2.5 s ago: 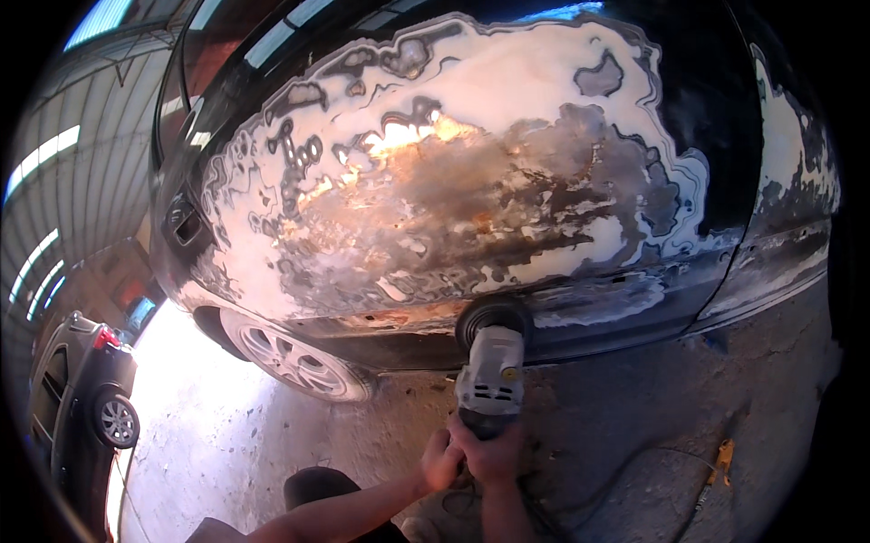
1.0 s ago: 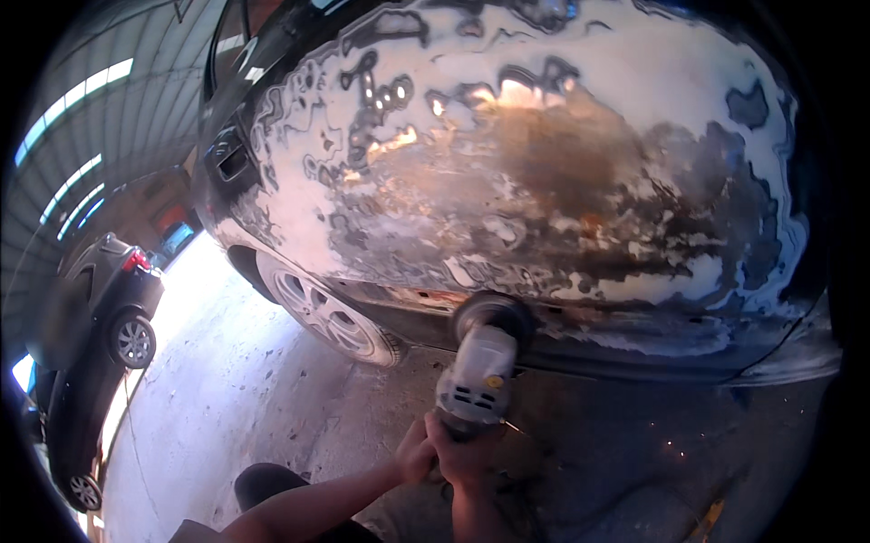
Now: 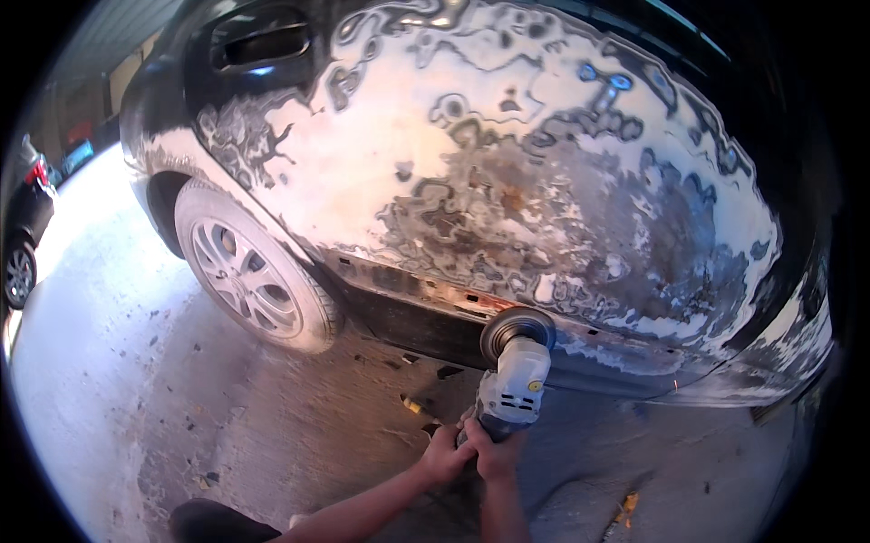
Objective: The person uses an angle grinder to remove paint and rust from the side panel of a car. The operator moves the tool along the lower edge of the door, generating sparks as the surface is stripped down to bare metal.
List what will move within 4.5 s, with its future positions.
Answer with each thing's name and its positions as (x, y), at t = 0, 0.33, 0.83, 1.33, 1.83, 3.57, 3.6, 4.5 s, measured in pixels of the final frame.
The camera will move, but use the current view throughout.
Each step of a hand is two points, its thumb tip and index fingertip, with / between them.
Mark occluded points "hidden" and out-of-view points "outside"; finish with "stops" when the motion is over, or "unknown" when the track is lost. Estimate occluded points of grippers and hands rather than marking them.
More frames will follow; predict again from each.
grey angle grinder: (517, 379) (487, 368) (493, 367) (495, 371) (502, 373) (492, 369) (476, 366) (528, 380)
left hand: (479, 443)/(479, 430) (467, 438)/(472, 429) (470, 441)/(467, 432) (474, 443)/(474, 438) (484, 448)/(481, 441) (460, 432)/(458, 419) (458, 432)/(455, 419) (492, 439)/(477, 421)
right hand: (467, 421)/(480, 408) (448, 417)/(457, 407) (449, 421)/(460, 401) (458, 422)/(473, 406) (470, 424)/(481, 413) (445, 418)/(454, 400) (443, 418)/(452, 400) (482, 422)/(493, 403)

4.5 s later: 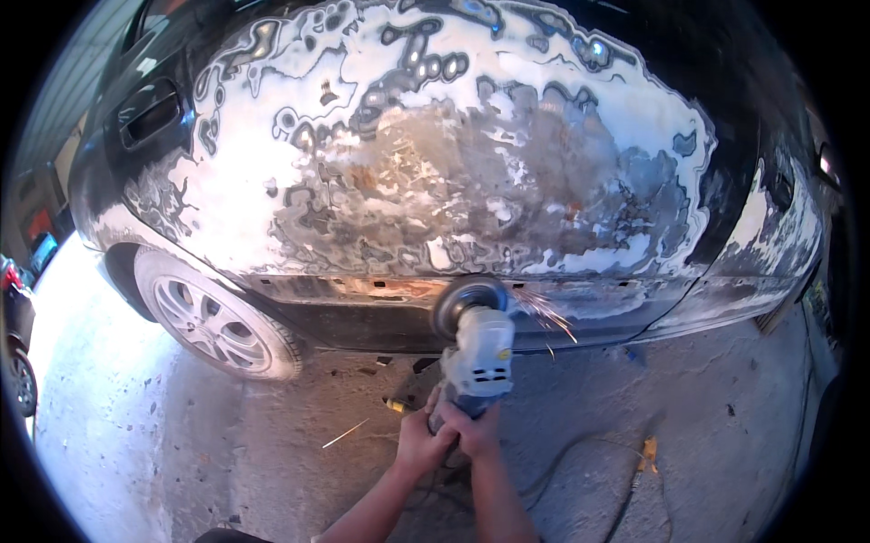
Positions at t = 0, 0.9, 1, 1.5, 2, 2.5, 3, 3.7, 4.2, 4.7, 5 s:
grey angle grinder: (480, 353) (465, 355) (487, 351) (454, 352) (419, 347) (398, 344) (393, 344) (373, 346) (402, 345) (381, 344) (448, 349)
left hand: (459, 420)/(447, 407) (461, 424)/(458, 413) (465, 421)/(459, 413) (450, 422)/(447, 409) (421, 418)/(424, 413) (402, 415)/(412, 411) (395, 415)/(405, 405) (380, 411)/(402, 406) (399, 415)/(423, 406) (387, 411)/(415, 406) (434, 425)/(444, 424)
right hand: (438, 406)/(446, 384) (442, 409)/(450, 392) (447, 409)/(455, 392) (429, 410)/(430, 388) (390, 406)/(394, 383) (372, 402)/(378, 389) (359, 399)/(365, 385) (350, 403)/(359, 388) (372, 400)/(385, 384) (362, 402)/(376, 385) (403, 404)/(415, 391)

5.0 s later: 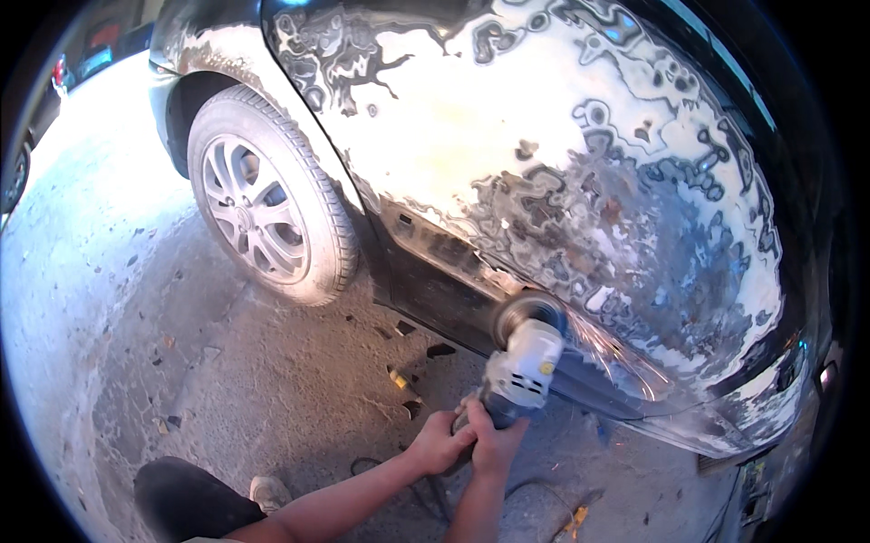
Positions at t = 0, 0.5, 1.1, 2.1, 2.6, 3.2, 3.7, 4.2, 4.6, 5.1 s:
grey angle grinder: (525, 365) (539, 373) (496, 354) (499, 359) (498, 357) (443, 317) (486, 339) (491, 338) (426, 297) (411, 285)
left hand: (477, 427)/(470, 425) (492, 434)/(481, 432) (470, 428)/(464, 417) (472, 424)/(466, 418) (467, 421)/(462, 418) (424, 390)/(441, 383) (461, 416)/(465, 410) (458, 414)/(471, 409) (416, 375)/(443, 383) (404, 366)/(430, 376)
right hand: (471, 401)/(484, 391) (487, 411)/(503, 397) (459, 404)/(467, 394) (465, 405)/(475, 396) (460, 401)/(470, 392) (409, 372)/(418, 357) (437, 385)/(454, 368) (438, 386)/(451, 373) (396, 359)/(407, 344) (383, 346)/(392, 339)

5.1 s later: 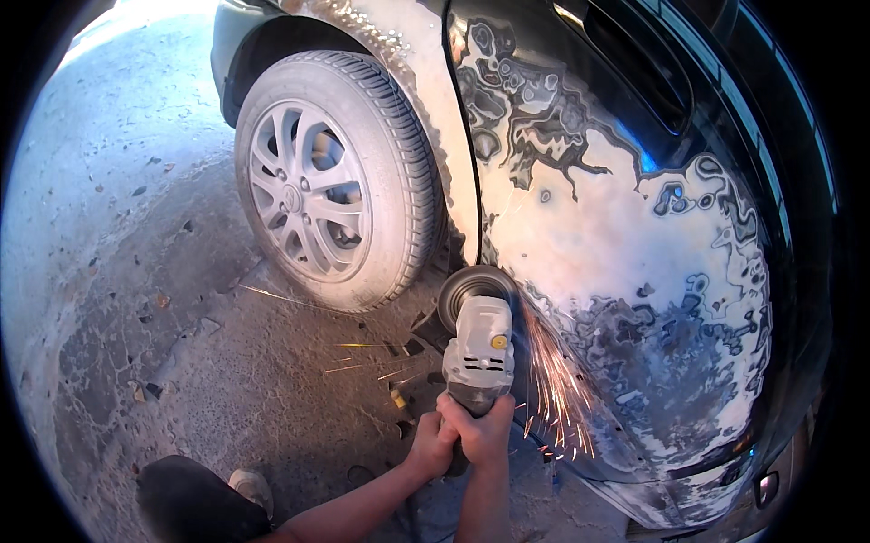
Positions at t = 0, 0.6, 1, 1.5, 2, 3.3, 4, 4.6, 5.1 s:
grey angle grinder: (480, 342) (476, 341) (478, 343) (473, 336) (474, 344) (491, 356) (542, 418) (552, 440) (530, 424)
left hand: (459, 417)/(464, 422) (460, 418)/(465, 423) (461, 421)/(465, 425) (460, 415)/(466, 422) (457, 418)/(463, 424) (467, 430)/(472, 432) (497, 473)/(487, 458) (503, 483)/(483, 463) (488, 473)/(468, 462)
right hand: (447, 397)/(454, 390) (446, 401)/(454, 388) (447, 403)/(455, 388) (444, 398)/(453, 385) (445, 401)/(454, 393) (457, 411)/(467, 397) (498, 450)/(511, 433) (510, 466)/(520, 445) (488, 456)/(500, 443)

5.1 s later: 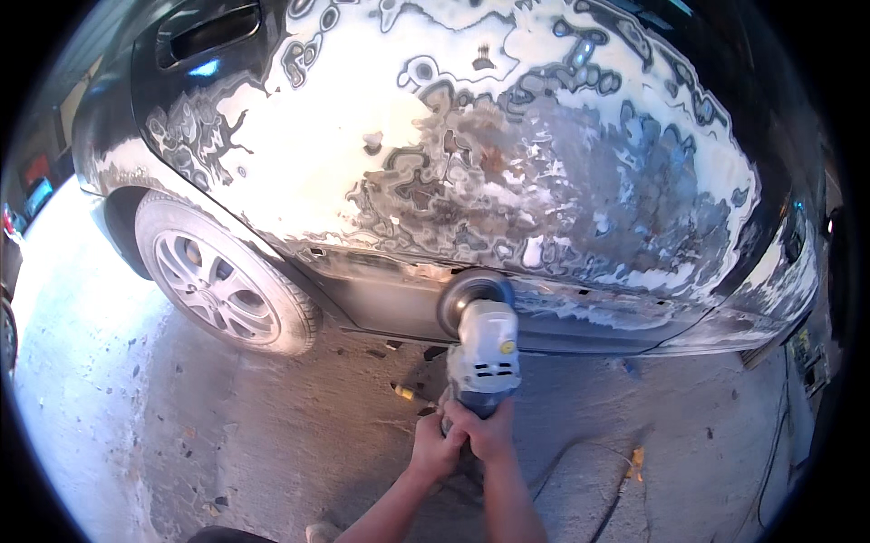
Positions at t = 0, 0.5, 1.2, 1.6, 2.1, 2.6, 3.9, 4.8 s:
grey angle grinder: (485, 348) (468, 349) (469, 355) (470, 355) (485, 354) (475, 355) (466, 356) (439, 346)
left hand: (466, 422)/(460, 418) (457, 420)/(461, 416) (465, 420)/(465, 418) (466, 423)/(466, 423) (469, 423)/(466, 427) (467, 423)/(471, 421) (465, 421)/(469, 417) (437, 411)/(448, 404)
right hand: (448, 406)/(458, 386) (444, 405)/(451, 392) (449, 409)/(454, 395) (451, 411)/(456, 401) (458, 407)/(464, 399) (455, 407)/(460, 395) (451, 408)/(457, 395) (420, 403)/(427, 384)

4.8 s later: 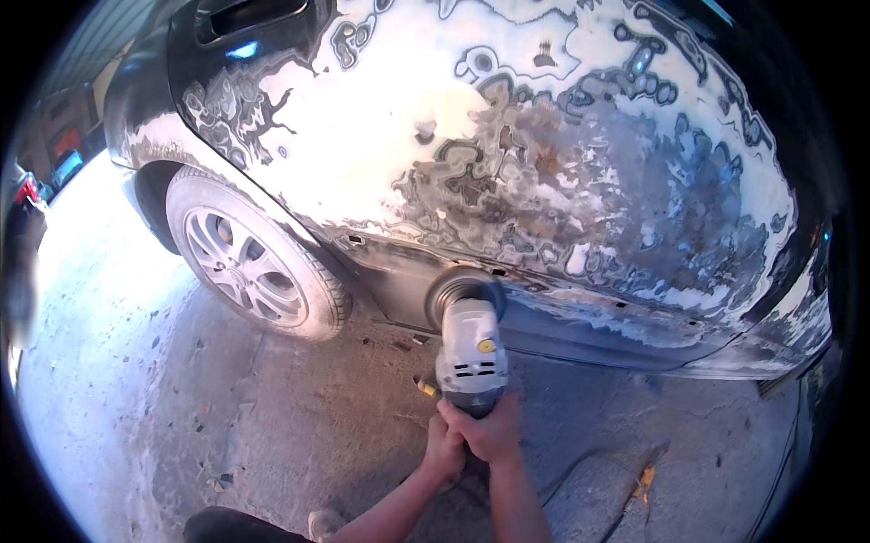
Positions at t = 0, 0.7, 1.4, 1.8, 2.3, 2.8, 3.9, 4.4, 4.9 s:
grey angle grinder: (472, 348) (445, 344) (445, 337) (432, 332) (426, 327) (407, 322) (374, 313) (360, 311) (434, 335)
left hand: (462, 414)/(473, 407) (450, 413)/(464, 396) (444, 409)/(458, 392) (437, 405)/(450, 387) (429, 400)/(448, 385) (427, 398)/(440, 378) (404, 387)/(410, 363) (397, 384)/(402, 360) (438, 410)/(451, 390)
right hand: (446, 404)/(456, 385) (433, 403)/(443, 384) (422, 400)/(437, 377) (414, 396)/(429, 370) (407, 394)/(422, 368) (396, 387)/(408, 364) (369, 378)/(388, 349) (360, 375)/(381, 351) (416, 400)/(434, 371)

